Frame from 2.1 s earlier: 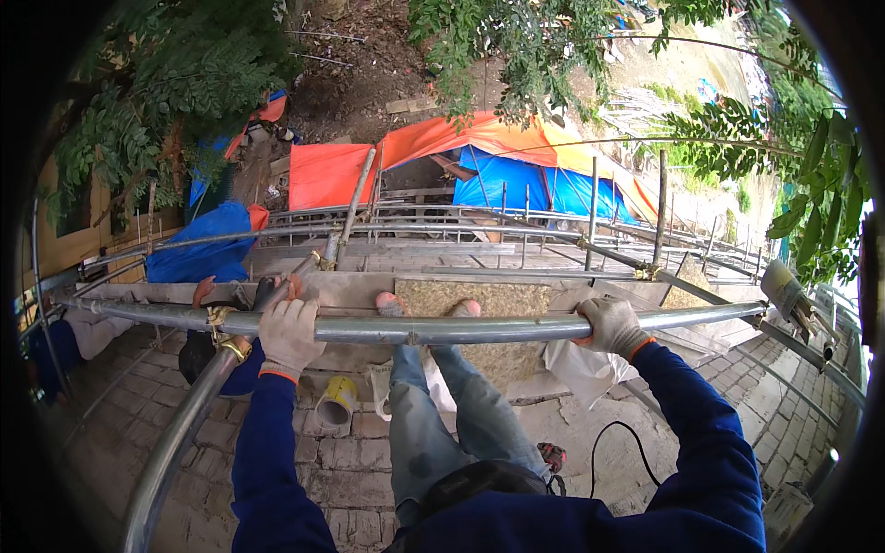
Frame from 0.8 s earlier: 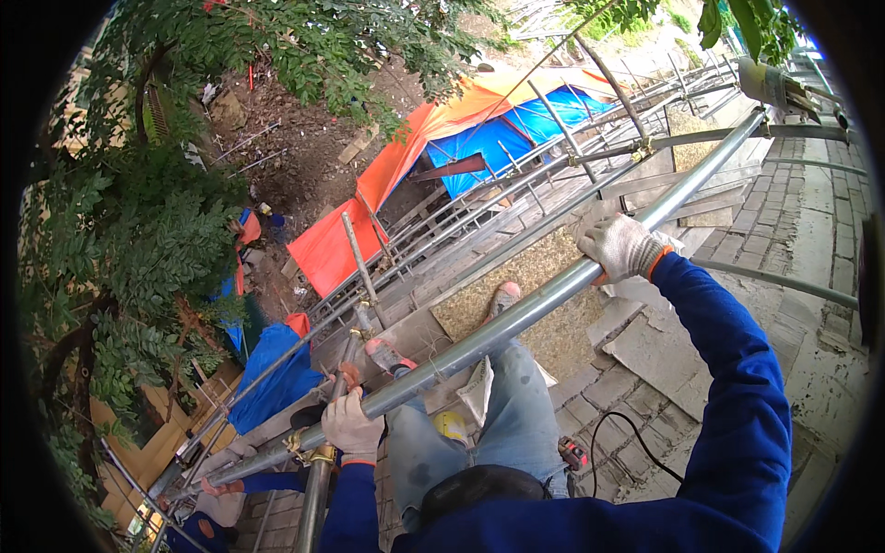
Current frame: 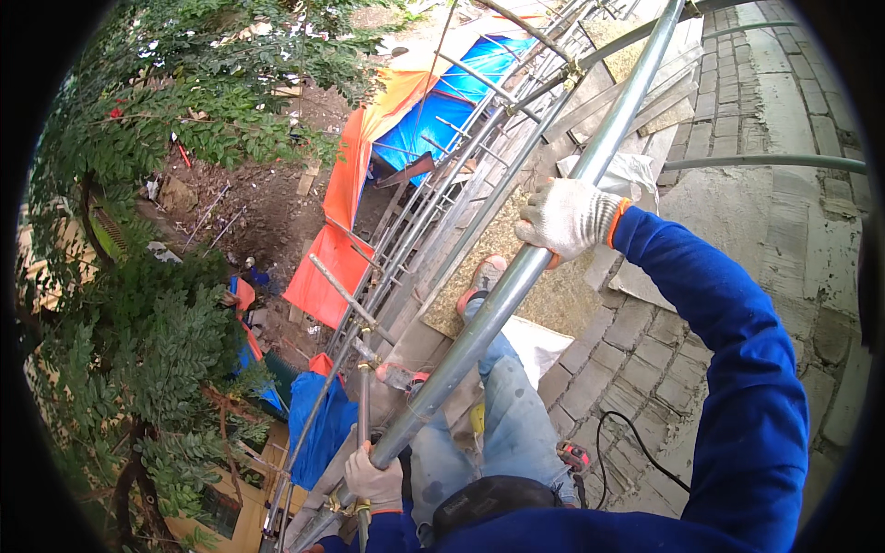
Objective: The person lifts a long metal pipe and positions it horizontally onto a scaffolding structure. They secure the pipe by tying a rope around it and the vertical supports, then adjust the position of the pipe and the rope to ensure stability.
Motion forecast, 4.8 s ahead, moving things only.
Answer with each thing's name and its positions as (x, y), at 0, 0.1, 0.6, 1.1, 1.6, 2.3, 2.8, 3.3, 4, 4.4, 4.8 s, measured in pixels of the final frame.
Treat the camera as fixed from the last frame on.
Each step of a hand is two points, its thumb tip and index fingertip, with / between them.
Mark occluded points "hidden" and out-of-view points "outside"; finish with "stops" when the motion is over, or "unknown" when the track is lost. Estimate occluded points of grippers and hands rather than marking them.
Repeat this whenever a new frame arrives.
long grey metal beam: (408, 171) (408, 171) (408, 171) (408, 171) (408, 171) (408, 171) (408, 171) (408, 171) (447, 30) (454, 91) (428, 133)
left hand: (383, 452)/(368, 445) (382, 454)/(368, 447) (350, 406)/(342, 388) (408, 289)/(396, 273) (430, 286)/(415, 267) (451, 205)/(449, 194) (460, 182)/(460, 174) (484, 152)/(488, 135) (483, 36)/(485, 31) (462, 107)/(472, 88) (412, 150)/(414, 119)
right hand: (548, 266)/(540, 232) (546, 268)/(539, 234) (544, 270)/(538, 232) (541, 275)/(532, 236) (539, 273)/(528, 233) (520, 299)/(515, 268) (602, 107)/(613, 103) (613, 113)/(612, 105) (615, 100)/(610, 102) (604, 113)/(615, 109) (620, 110)/(618, 102)

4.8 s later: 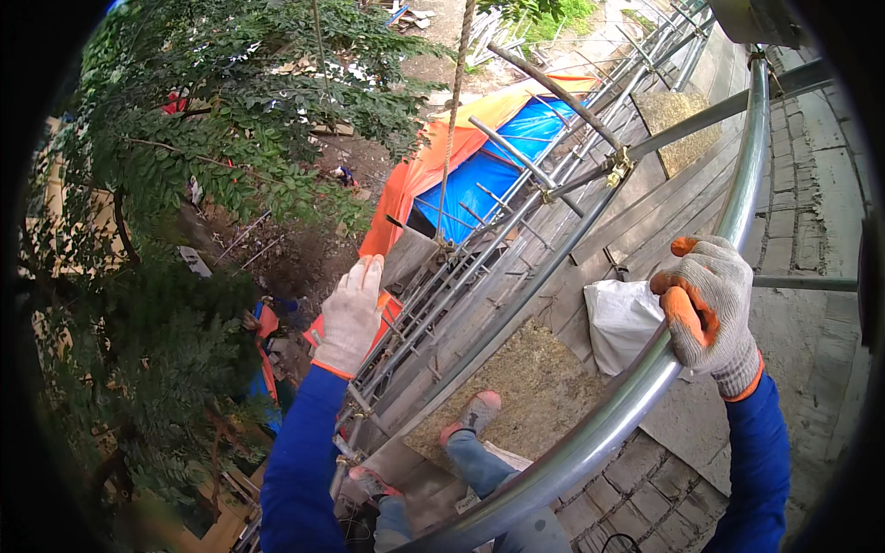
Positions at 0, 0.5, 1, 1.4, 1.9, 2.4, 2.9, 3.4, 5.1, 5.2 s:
long grey metal beam: (411, 257) (360, 307) (320, 400) (307, 438) (301, 474) (296, 491) (288, 486) (296, 466) (256, 499) (256, 499)
tan rope with metal hook and clamps: (455, 111) (455, 111) (455, 111) (455, 111) (455, 111) (455, 111) (455, 111) (455, 111) (485, 417) (480, 410)
left hand: (379, 288)/(380, 252) (335, 340)/(329, 326) (304, 447)/(300, 447) (302, 478)/(295, 477) (301, 532)/(298, 522) outside outside (276, 547)/(255, 508) (361, 437)/(361, 440) (357, 436)/(360, 444)
right hand: (665, 309)/(666, 288) (680, 258)/(681, 262) (651, 230)/(659, 223) (348, 429)/(290, 397) (336, 473)/(321, 462) (312, 524)/(297, 514) (296, 535)/(284, 524) (285, 542)/(274, 528) (342, 542)/(350, 536) (335, 533)/(342, 522)

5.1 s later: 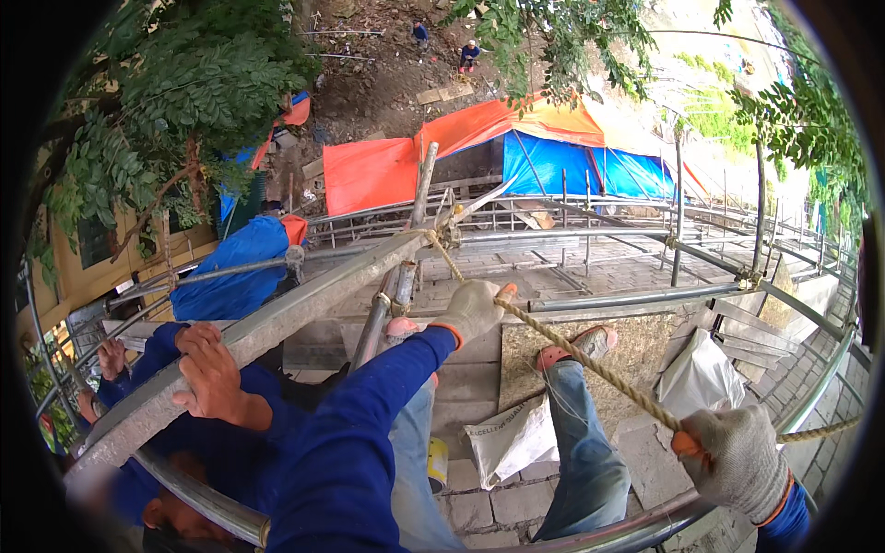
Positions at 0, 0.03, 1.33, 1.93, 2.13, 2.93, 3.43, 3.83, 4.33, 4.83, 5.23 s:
long grey metal beam: (311, 297) (311, 297) (311, 297) (311, 297) (311, 297) (311, 297) (311, 297) (311, 297) (311, 297) (297, 285) (300, 292)
tan rope with metal hook and clamps: (588, 362) (589, 353) (556, 307) (514, 291) (483, 276) (460, 249) (435, 213) (434, 232) (384, 246) (413, 333) (388, 342)
left hand: (506, 298)/(487, 299) (501, 293)/(482, 303) (474, 295)/(456, 321) (510, 290)/(500, 288) (482, 273)/(471, 268) (446, 246)/(438, 247) (395, 220)/(395, 231) (373, 245)/(369, 259) (368, 264)/(360, 272) (384, 305)/(375, 276) (388, 253)/(371, 223)
right hand: (676, 446)/(689, 435) (689, 428)/(701, 411) (583, 445)/(564, 420) (524, 309)/(530, 305) (504, 296)/(514, 297) (476, 251)/(494, 249) (465, 228)/(455, 209) (477, 256)/(447, 226) (461, 262)/(436, 236) (440, 355)/(440, 338) (436, 390)/(426, 373)

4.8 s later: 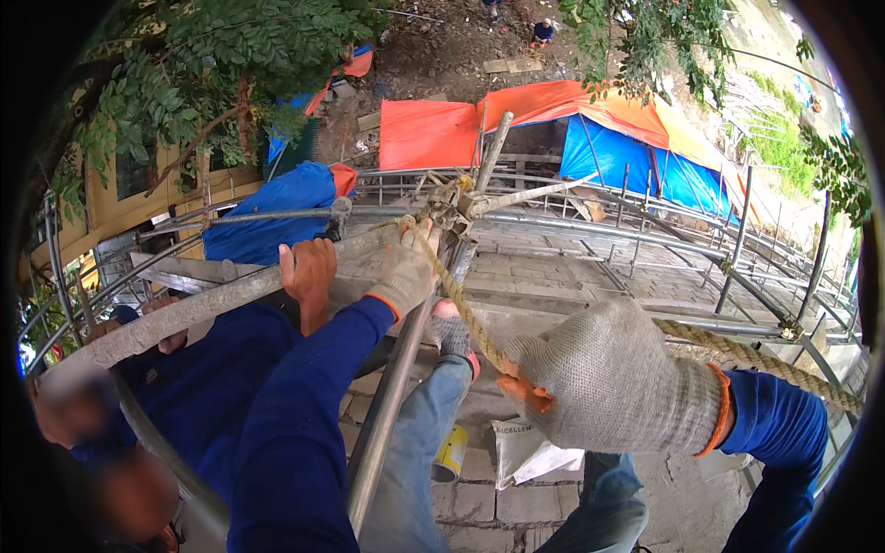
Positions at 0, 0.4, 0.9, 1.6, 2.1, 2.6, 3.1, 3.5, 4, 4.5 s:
long grey metal beam: (346, 249) (347, 256) (350, 237) (287, 261) stops
tan rope with metal hook and clamps: (484, 339) (447, 337) (388, 369) (506, 201) (429, 259) (402, 284) (388, 250) (354, 263) (335, 264) (353, 151)
left hand: (437, 281)/(432, 246) (450, 223)/(436, 187) (430, 205)/(403, 172) (343, 304)/(364, 299) (328, 326)/(340, 324) (316, 362)/(319, 337) (238, 377)/(287, 384) (173, 356)/(214, 367) (150, 307)/(212, 370) (290, 27)/(315, 74)
right hand: (523, 383)/(526, 361) (508, 422)/(499, 399) (475, 446)/(468, 421) (585, 184)/(586, 176) (393, 322)/(377, 288) (334, 340)/(344, 344) (273, 256)/(282, 276) (404, 342)/(389, 306) (329, 314)/(338, 294) (355, 168)/(360, 157)

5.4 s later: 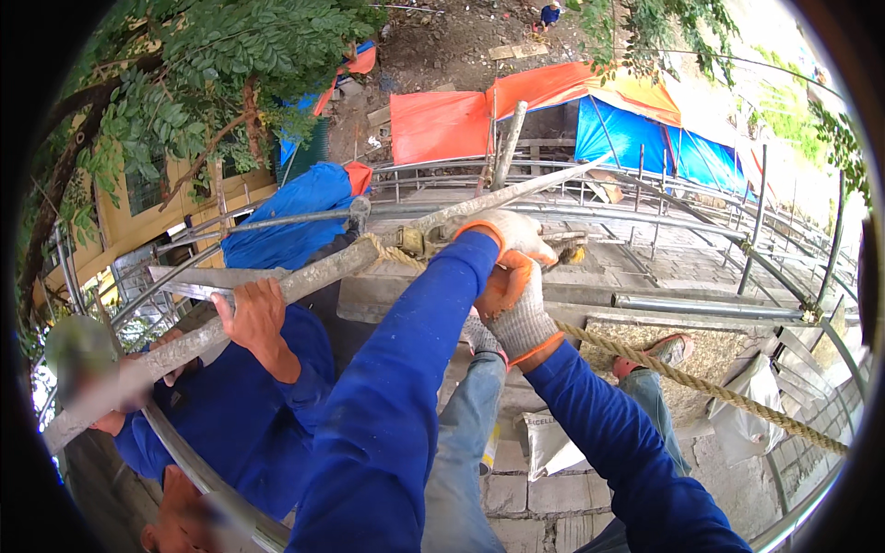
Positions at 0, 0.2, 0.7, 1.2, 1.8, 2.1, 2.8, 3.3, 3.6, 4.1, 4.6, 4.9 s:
tan rope with metal hook and clamps: (532, 283) (526, 317) (442, 342) (445, 301) (441, 191) (445, 194) (380, 250) (388, 325) (413, 265) (414, 357) (434, 355) (452, 387)
left hand: (547, 259)/(532, 235) (524, 276)/(509, 257) (462, 320)/(457, 310) (387, 242)/(387, 238) (439, 237)/(438, 246) (393, 232)/(404, 234) (348, 240)/(371, 247) (250, 187)/(243, 185) (420, 302)/(422, 288) (415, 356)/(397, 362) (433, 360)/(416, 366) (433, 379)/(426, 376)
right hand: (498, 248)/(486, 239) (489, 275)/(474, 262) (476, 358)/(469, 309) (432, 323)/(434, 308) (467, 143)/(456, 149) (485, 197)/(476, 185) (463, 398)/(451, 350) (382, 247)/(390, 276) (507, 157)/(486, 163) (456, 113)/(433, 126) (462, 227)/(450, 201) (483, 437)/(502, 429)

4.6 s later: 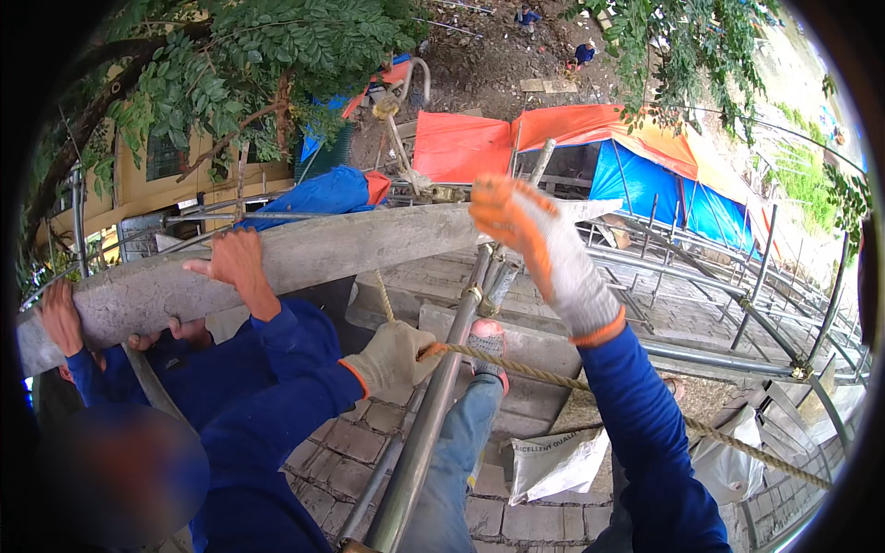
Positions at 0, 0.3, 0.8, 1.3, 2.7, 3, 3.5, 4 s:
long grey metal beam: (325, 249) (325, 249) (325, 249) (325, 249) (308, 260) (287, 269) (348, 269) (348, 269)
tan rope with metal hook and clamps: (442, 348) (458, 378) (442, 413) (549, 389) (689, 437) (780, 494) stops
left hand: (441, 354)/(422, 359) (438, 373)/(432, 369) (449, 356)/(449, 343) (467, 349)/(465, 341) (403, 276)/(396, 240) (379, 260)/(367, 227) (405, 389)/(402, 344) (312, 472)/(308, 451)
right hand: (494, 216)/(483, 197) (483, 431)/(501, 427) (453, 502)/(473, 494) (604, 433)/(607, 427) (731, 435)/(751, 401) (776, 435)/(804, 389) outside/(703, 540) outside/(703, 528)

